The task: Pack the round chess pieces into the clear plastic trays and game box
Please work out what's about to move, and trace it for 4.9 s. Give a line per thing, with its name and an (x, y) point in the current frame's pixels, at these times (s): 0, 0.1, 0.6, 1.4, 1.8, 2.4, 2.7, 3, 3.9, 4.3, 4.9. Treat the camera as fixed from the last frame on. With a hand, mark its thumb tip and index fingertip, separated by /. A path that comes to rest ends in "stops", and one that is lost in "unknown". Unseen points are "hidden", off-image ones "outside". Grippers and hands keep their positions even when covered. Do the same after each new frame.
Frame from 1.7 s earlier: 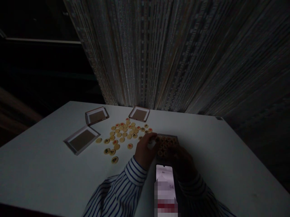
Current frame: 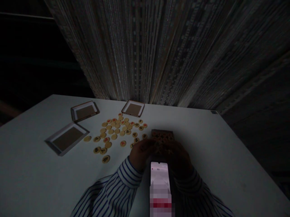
left hand: (155, 147)/(157, 142) (155, 147)/(158, 143) (156, 147)/(157, 144) (150, 142)/(151, 140) (150, 144)/(152, 139) (151, 143)/(152, 139) (151, 144)/(153, 140) (151, 144)/(153, 140) (151, 144)/(152, 141) (151, 144)/(152, 141) (145, 139)/(147, 137)
right hand: (162, 150)/(160, 148) (161, 150)/(159, 148) (161, 150)/(160, 143) (173, 138)/(170, 129) (170, 137)/(166, 134) (167, 139)/(165, 138) (166, 139)/(164, 139) (166, 139)/(163, 138) (168, 139)/(163, 137) (168, 139)/(164, 138) (175, 128)/(171, 127)

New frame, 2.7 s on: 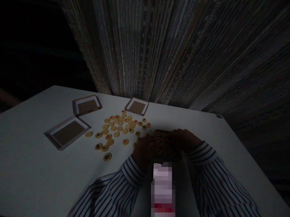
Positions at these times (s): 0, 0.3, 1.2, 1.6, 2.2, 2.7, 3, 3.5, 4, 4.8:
left hand: (155, 145)/(157, 141) (155, 145)/(157, 141) (155, 145)/(156, 142) (155, 145)/(156, 142) (149, 139)/(151, 137) (136, 131)/(136, 128) (134, 127)/(133, 125) (140, 132)/(139, 126) (138, 134)/(137, 131) (136, 134)/(137, 130)
right hand: (170, 140)/(168, 140) (170, 140)/(166, 139) (172, 141)/(166, 138) (172, 141)/(167, 139) (181, 130)/(177, 129) (173, 125)/(169, 123) (167, 126)/(163, 125) (170, 126)/(166, 124) (168, 127)/(163, 125) (167, 128)/(163, 125)

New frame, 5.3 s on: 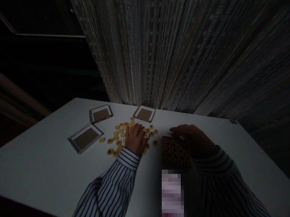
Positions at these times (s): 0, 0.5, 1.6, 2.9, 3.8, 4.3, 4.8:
round wooden chess piece: hidden (150, 137) (155, 139) (156, 139) (161, 136) (175, 134) (175, 135)
left hand: (146, 138)/(146, 133) (151, 139)/(150, 133) (158, 144)/(156, 139) (155, 139)/(156, 135) (153, 136)/(153, 137) (154, 138)/(155, 139) (155, 142)/(156, 140)
right hand: (174, 135)/(170, 131) (172, 136)/(168, 132) (159, 141)/(156, 142) (159, 139)/(154, 138) (161, 140)/(160, 136) (175, 139)/(173, 133) (177, 140)/(173, 134)

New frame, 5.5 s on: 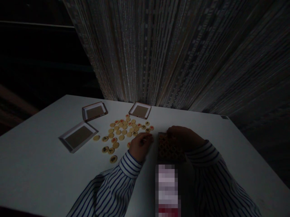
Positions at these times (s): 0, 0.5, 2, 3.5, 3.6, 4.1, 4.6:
left hand: (151, 138)/(152, 136) (150, 138)/(152, 136) (150, 138)/(152, 137) (145, 134)/(147, 133) (144, 132)/(145, 132) (135, 127)/(135, 127) (134, 128)/(133, 127)
right hand: (171, 138)/(168, 137) (169, 139)/(166, 138) (168, 140)/(165, 140) (174, 129)/(172, 130) stops

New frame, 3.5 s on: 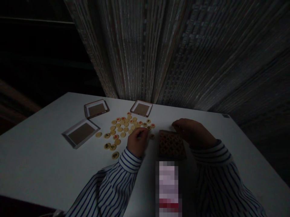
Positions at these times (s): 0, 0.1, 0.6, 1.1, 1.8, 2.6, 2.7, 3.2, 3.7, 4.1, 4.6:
round wooden chess piece: hidden hidden (145, 141) (145, 141) hidden hidden hidden (146, 135) (148, 134) (151, 134) (155, 138)
left hand: (147, 131)/(148, 131) (145, 130)/(146, 129) (137, 124)/(136, 124) (135, 125)/(134, 124) (145, 132)/(144, 129) (147, 143)/(145, 136) (146, 142)/(145, 136) (147, 138)/(147, 133) (148, 136)/(149, 130) (152, 138)/(151, 132) (156, 140)/(153, 135)
right hand: (176, 127)/(173, 128) (175, 127)/(172, 128) (174, 128)/(171, 128) (175, 127)/(171, 127) (169, 128)/(168, 130) (166, 131)/(166, 132) stops

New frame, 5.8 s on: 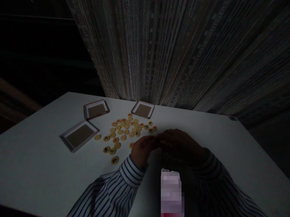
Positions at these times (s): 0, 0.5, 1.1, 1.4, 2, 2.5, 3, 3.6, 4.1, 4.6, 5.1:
round wooden chess piece: (158, 140) (159, 140) (168, 133) (168, 133) (165, 137) (164, 137) (164, 138) (164, 138) (165, 140) hidden hidden
left hand: (157, 140)/(156, 138) (157, 141)/(157, 139) (155, 141)/(157, 139) (156, 147)/(158, 141) (164, 156)/(165, 146) (167, 157)/(169, 152) unknown
right hand: (160, 145)/(157, 141) (160, 145)/(158, 141) (170, 138)/(167, 133) (171, 139)/(167, 133) (170, 139)/(168, 137) (168, 140)/(166, 137) (168, 141)/(167, 139) (168, 141)/(167, 142) (167, 142)/(166, 143) stops

